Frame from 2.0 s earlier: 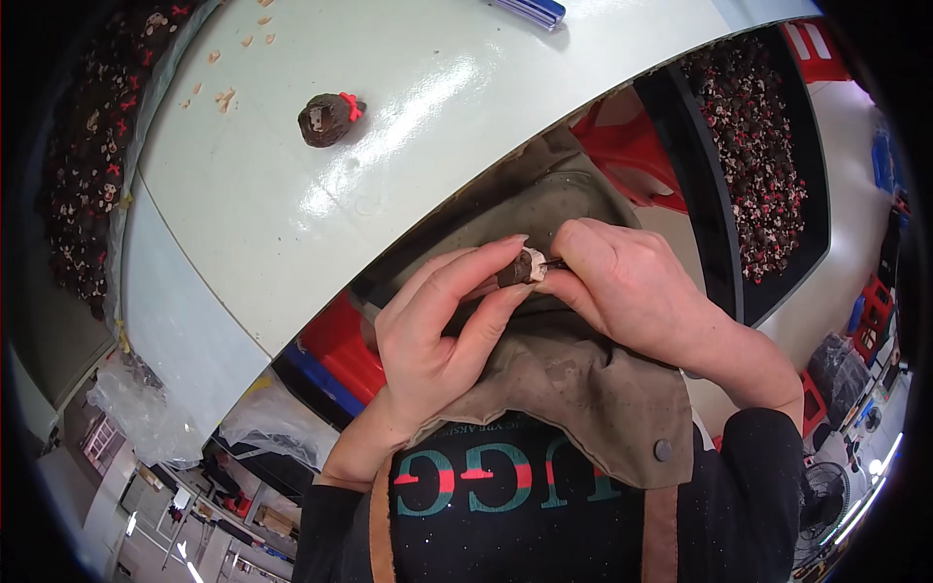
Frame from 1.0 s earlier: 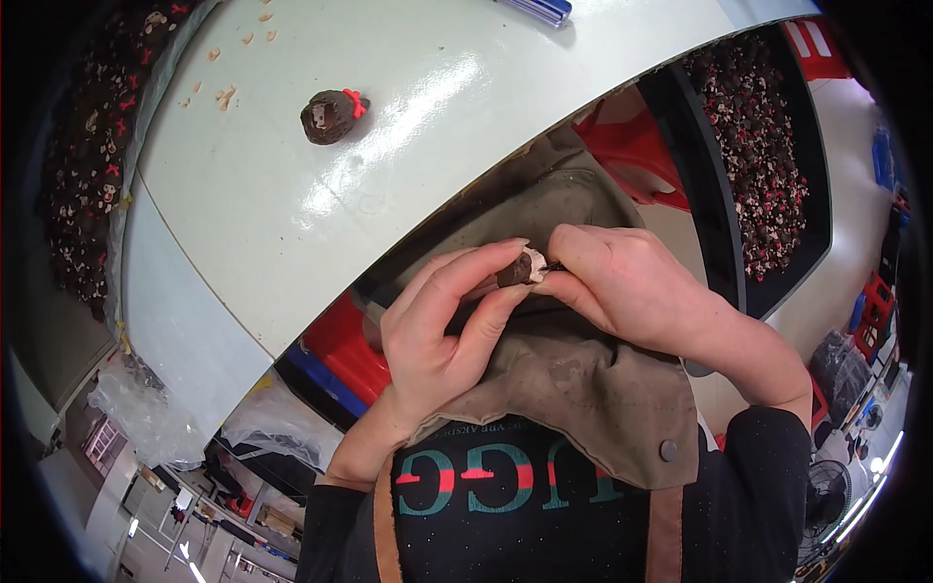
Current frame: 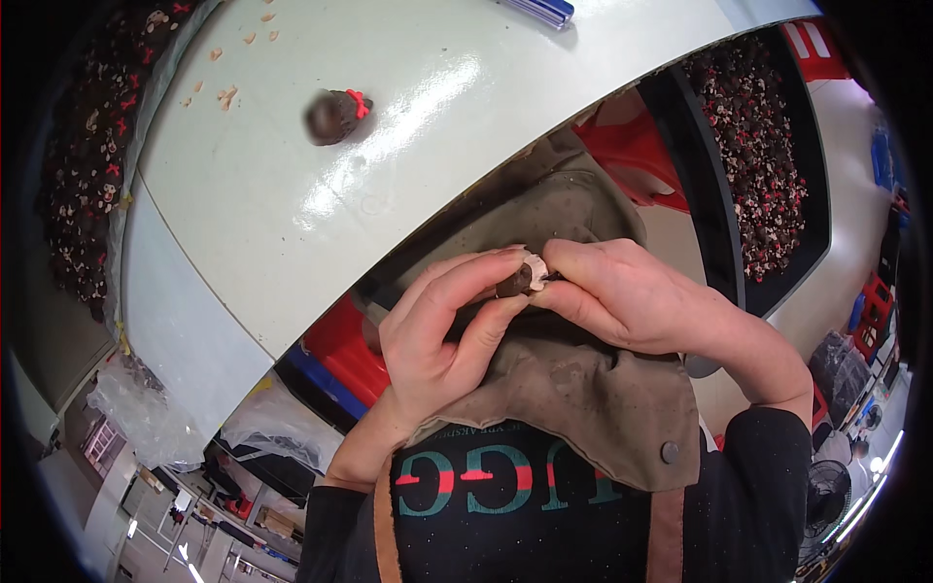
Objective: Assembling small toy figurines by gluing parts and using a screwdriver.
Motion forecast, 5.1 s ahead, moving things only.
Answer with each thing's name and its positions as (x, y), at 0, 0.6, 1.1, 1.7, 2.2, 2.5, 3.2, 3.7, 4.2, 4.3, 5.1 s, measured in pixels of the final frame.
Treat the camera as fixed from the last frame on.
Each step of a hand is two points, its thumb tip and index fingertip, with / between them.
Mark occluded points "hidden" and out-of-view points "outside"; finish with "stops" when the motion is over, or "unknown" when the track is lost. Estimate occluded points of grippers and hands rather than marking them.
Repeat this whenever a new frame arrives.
small brown and cream figurine: (525, 277) (519, 272) (514, 268) (499, 285) (510, 270) (494, 270) (509, 259) (520, 259) stops
small dark metal cutting tool: (554, 277) hidden hidden outside outside outside (601, 220) (577, 260) (574, 259) (572, 259) (558, 256)
right hand: (540, 302)/(555, 287) (551, 286)/(566, 297) (567, 247)/(613, 310) outside outside outside (610, 217)/(567, 181) (576, 269)/(545, 232) (576, 272)/(543, 236) (574, 272)/(542, 237) (563, 265)/(536, 235)

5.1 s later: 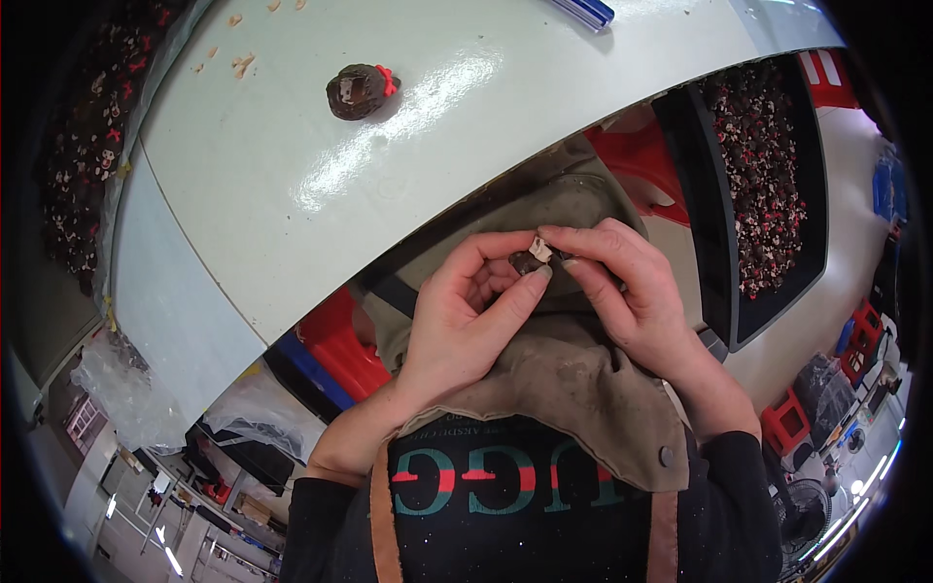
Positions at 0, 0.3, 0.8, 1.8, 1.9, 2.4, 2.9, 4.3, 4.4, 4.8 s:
small brown and cream figurine: (534, 255) (532, 256) (527, 253) (534, 282) (536, 283) (539, 290) (529, 280) (521, 258) stops
small dark metal cutting tool: (571, 258) (563, 257) (563, 253) (582, 279) (583, 279) (573, 283) (773, 46) hidden hidden outside
left hand: (539, 283)/(533, 238) (536, 282)/(529, 240) (534, 279)/(522, 238) (528, 289)/(538, 262) (533, 294)/(544, 268) (533, 302)/(546, 281) (522, 290)/(536, 267) (512, 268)/(527, 248) stops
right hand: (575, 267)/(552, 235) (575, 259)/(553, 230) (565, 262)/(541, 234) (577, 290)/(554, 265) (578, 292)/(554, 269) (573, 293)/(553, 275) (784, 65)/(719, 5) unknown

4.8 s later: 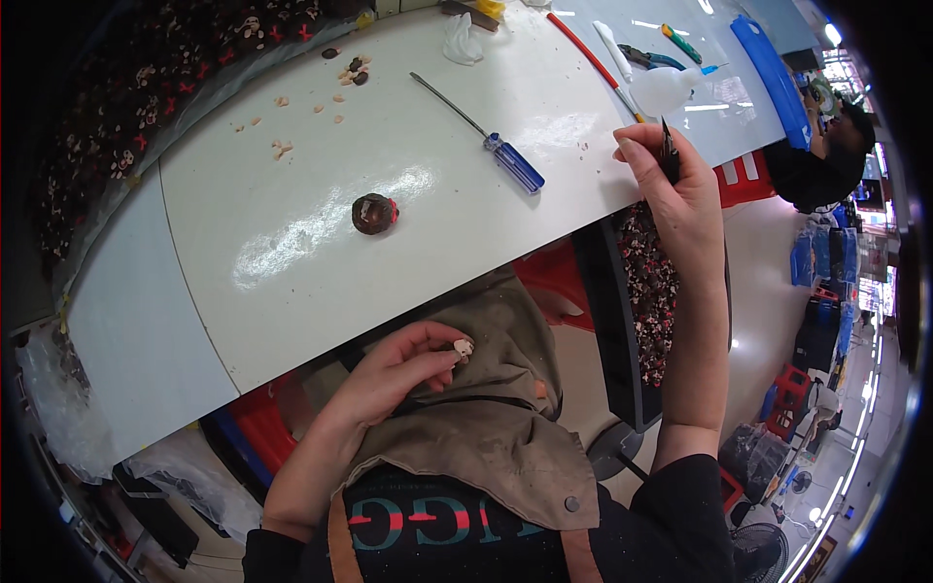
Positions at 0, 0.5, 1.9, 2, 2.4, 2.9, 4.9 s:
small brown and cream figurine: (459, 350) (457, 348) (481, 374) (481, 375) (481, 376) (483, 380) (480, 362)
small dark metal cutting tool: (669, 154) (679, 149) (508, 372) (508, 373) (507, 374) (503, 379) (637, 247)
left hand: (452, 354)/(463, 341) (448, 356)/(460, 343) (473, 381)/(477, 360) (473, 382)/(476, 360) (476, 382)/(476, 363) (478, 385)/(478, 370) (467, 366)/(479, 333)
right hand: (630, 148)/(622, 135) (658, 150)/(645, 141) (514, 379)/(496, 359) (514, 380)/(495, 360) (513, 380)/(494, 360) (509, 382)/(495, 366) (632, 255)/(605, 220)

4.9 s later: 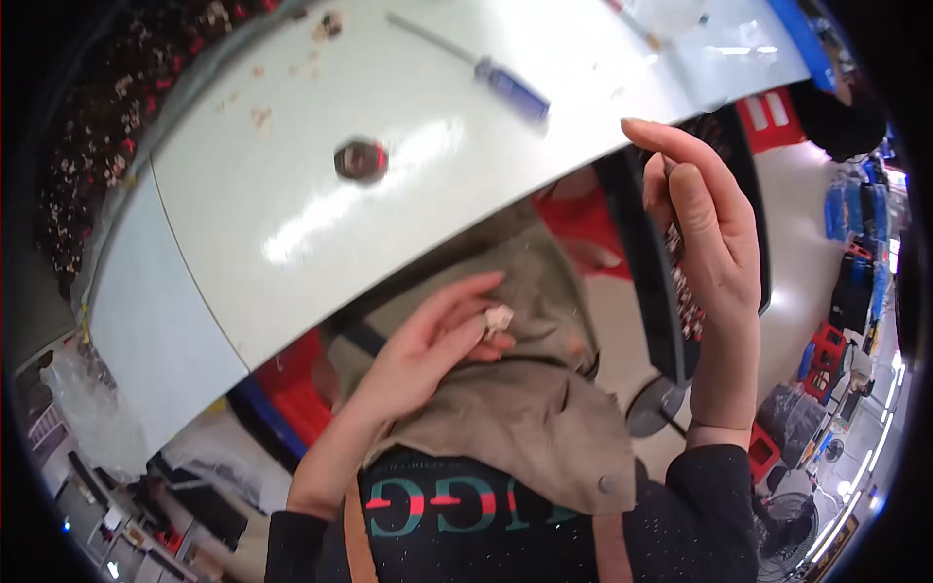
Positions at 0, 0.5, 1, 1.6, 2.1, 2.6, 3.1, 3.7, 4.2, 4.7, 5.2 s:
small brown and cream figurine: (496, 321) (471, 327) (477, 319) (489, 340) (497, 335) (496, 337) (497, 334) (495, 333) (491, 335) (487, 332) (479, 325)
small dark metal cutting tool: (669, 172) (681, 52) (614, 193) (529, 332) (532, 325) (527, 330) (526, 333) (524, 332) (519, 336) (514, 332) (505, 326)
left hand: (479, 326)/(494, 287) (455, 333)/(479, 301) (456, 325)/(481, 298) (471, 336)/(491, 319) (476, 323)/(493, 302) (479, 323)/(496, 306) (484, 323)/(497, 306) (487, 326)/(494, 309) (480, 325)/(489, 308) (477, 316)/(489, 306) (461, 309)/(477, 299)
right hand: (664, 182)/(626, 141) (647, 36)/(649, 16) (692, 58)/(667, 31) (505, 373)/(533, 334) (505, 370)/(539, 329) (502, 373)/(531, 334) (497, 371)/(524, 332) (496, 371)/(524, 338) (495, 365)/(522, 331) (489, 363)/(512, 328) (476, 356)/(501, 325)

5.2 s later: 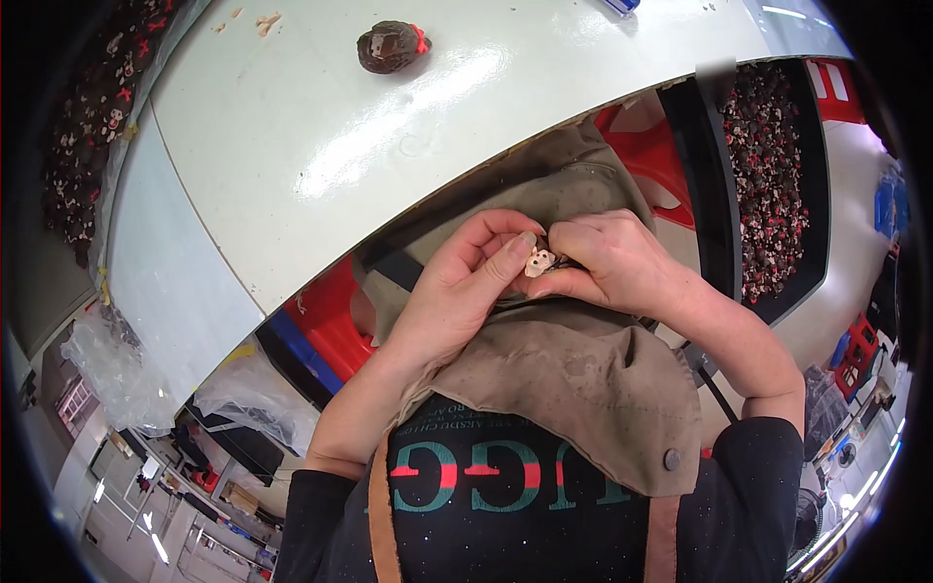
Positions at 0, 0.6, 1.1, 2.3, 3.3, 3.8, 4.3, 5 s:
small brown and cream figurine: (539, 258) (542, 252) (531, 233) (538, 232) (538, 230) (537, 227) (540, 234) (543, 238)
small dark metal cutting tool: (569, 261) (642, 236) (580, 250) (573, 235) (571, 238) (570, 235) (577, 241) (581, 242)
left hand: (518, 237)/(537, 227) (517, 261)/(521, 230) (521, 253)/(532, 199) (537, 260)/(523, 212) (533, 253)/(524, 213) (522, 236)/(528, 209) (515, 233)/(532, 213) (517, 234)/(535, 214)
right hand: (533, 295)/(562, 259) (641, 243)/(602, 212) (591, 262)/(561, 213) (581, 244)/(557, 204) (577, 250)/(556, 204) (586, 240)/(553, 201) (585, 252)/(557, 203) (594, 251)/(563, 208)

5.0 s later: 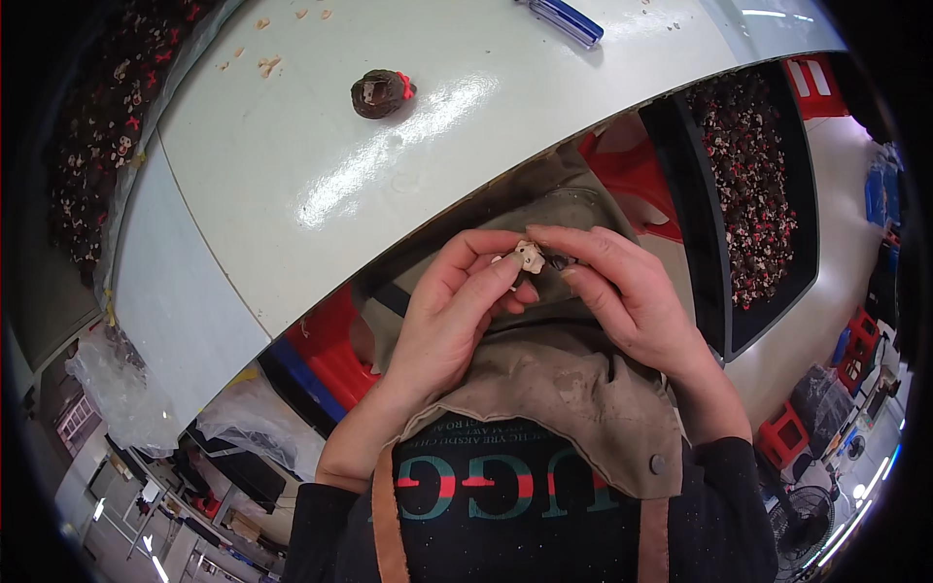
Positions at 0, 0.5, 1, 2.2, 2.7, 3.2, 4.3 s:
small brown and cream figurine: (526, 261) (534, 270) (533, 261) (506, 250) (508, 256) (529, 254) (523, 256)
small dark metal cutting tool: (561, 262) (565, 271) (564, 257) outside (757, 24) (602, 236) (550, 258)
left hand: (502, 259)/(519, 240) (513, 268)/(528, 246) (514, 268)/(527, 242) (492, 265)/(513, 219) (476, 256)/(506, 224) (503, 254)/(525, 227) (517, 261)/(518, 230)
right hand: (575, 270)/(543, 232) (581, 279)/(549, 248) (575, 257)/(538, 242) outside (696, 2)/outside (590, 242)/(575, 234) (566, 266)/(540, 235)

